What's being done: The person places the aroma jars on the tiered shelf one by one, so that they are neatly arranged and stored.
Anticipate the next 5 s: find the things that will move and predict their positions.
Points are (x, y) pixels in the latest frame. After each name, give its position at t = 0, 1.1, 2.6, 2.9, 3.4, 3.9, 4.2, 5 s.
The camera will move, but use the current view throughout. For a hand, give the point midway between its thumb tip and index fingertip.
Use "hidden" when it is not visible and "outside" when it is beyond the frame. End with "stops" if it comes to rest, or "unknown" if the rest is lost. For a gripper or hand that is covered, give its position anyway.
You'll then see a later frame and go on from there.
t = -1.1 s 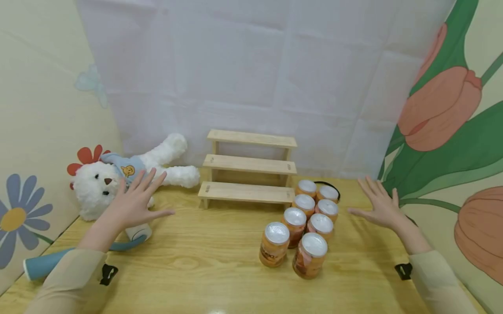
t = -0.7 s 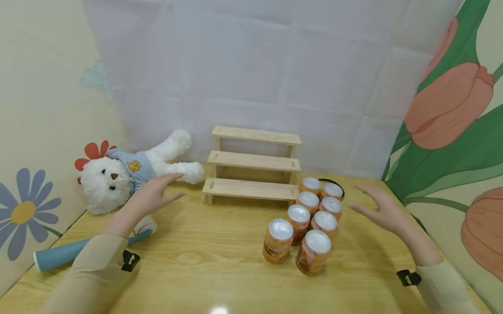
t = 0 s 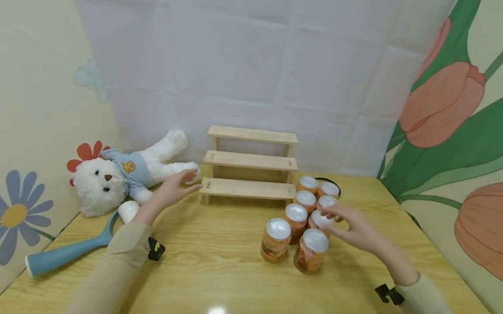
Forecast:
orange aroma jar: (311, 251) (310, 252) (306, 253) (306, 253) (313, 250) (313, 223) (311, 201) (289, 156)
left hand: (185, 176) (188, 182) (192, 183) stops
right hand: (303, 218) (294, 239) (289, 240) (289, 241) (295, 241) (296, 209) (295, 188) (275, 140)

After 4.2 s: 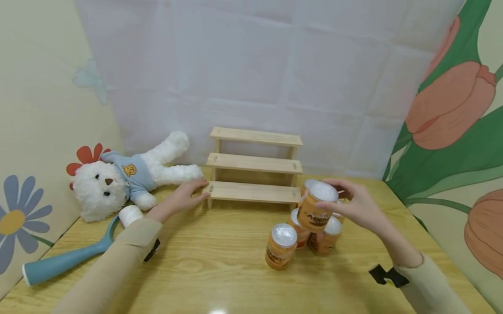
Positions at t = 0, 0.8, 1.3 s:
orange aroma jar: (317, 206) (294, 158) (276, 143)
right hand: (302, 192) (280, 143) (262, 128)

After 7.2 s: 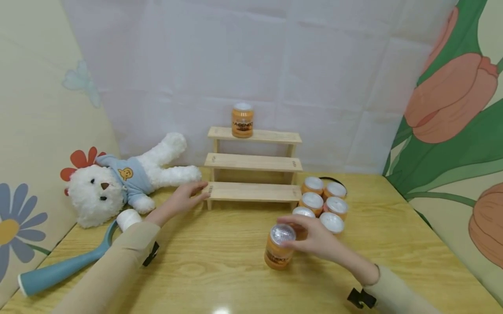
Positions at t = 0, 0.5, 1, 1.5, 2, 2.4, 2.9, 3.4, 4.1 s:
orange aroma jar: (280, 246) (277, 247) (275, 244) (274, 246) (278, 241) (285, 220) (295, 189) (299, 153) (285, 132)
right hand: (263, 231) (261, 232) (259, 229) (256, 237) (259, 228) (267, 206) (280, 174) (283, 139) (268, 120)

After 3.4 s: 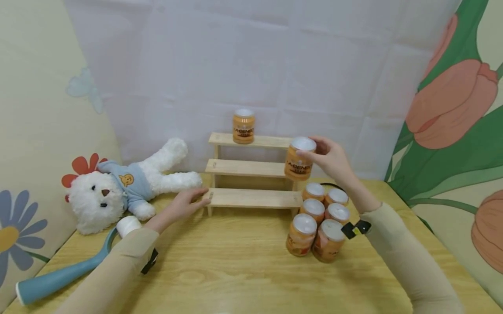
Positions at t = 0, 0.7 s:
orange aroma jar: (299, 159) (286, 138)
right hand: (284, 144) (268, 125)

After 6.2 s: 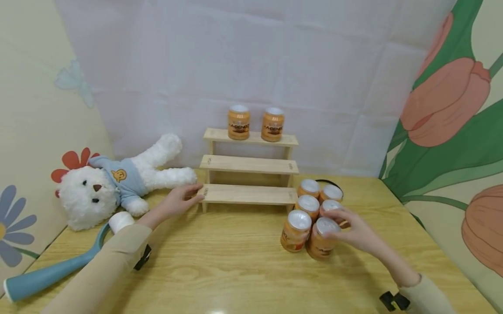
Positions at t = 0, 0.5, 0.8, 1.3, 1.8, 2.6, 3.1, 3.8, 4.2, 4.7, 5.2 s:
orange aroma jar: (323, 238) (323, 240) (323, 241) (331, 236) (333, 215) (293, 192) (267, 177) (244, 160) (233, 157) (228, 152) (225, 150)
right hand: (305, 222) (307, 227) (307, 231) (315, 223) (317, 204) (277, 180) (250, 165) (225, 150) (213, 148) (212, 140) (211, 138)

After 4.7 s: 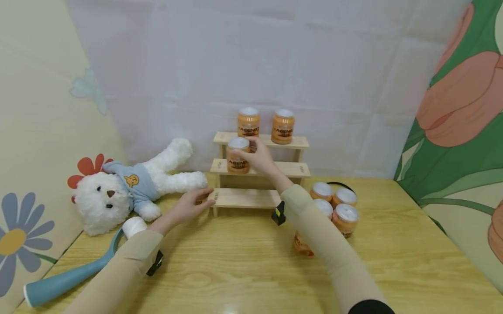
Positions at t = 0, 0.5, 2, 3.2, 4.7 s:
right hand: (222, 144) (220, 142) (224, 143) (270, 177) (291, 221)

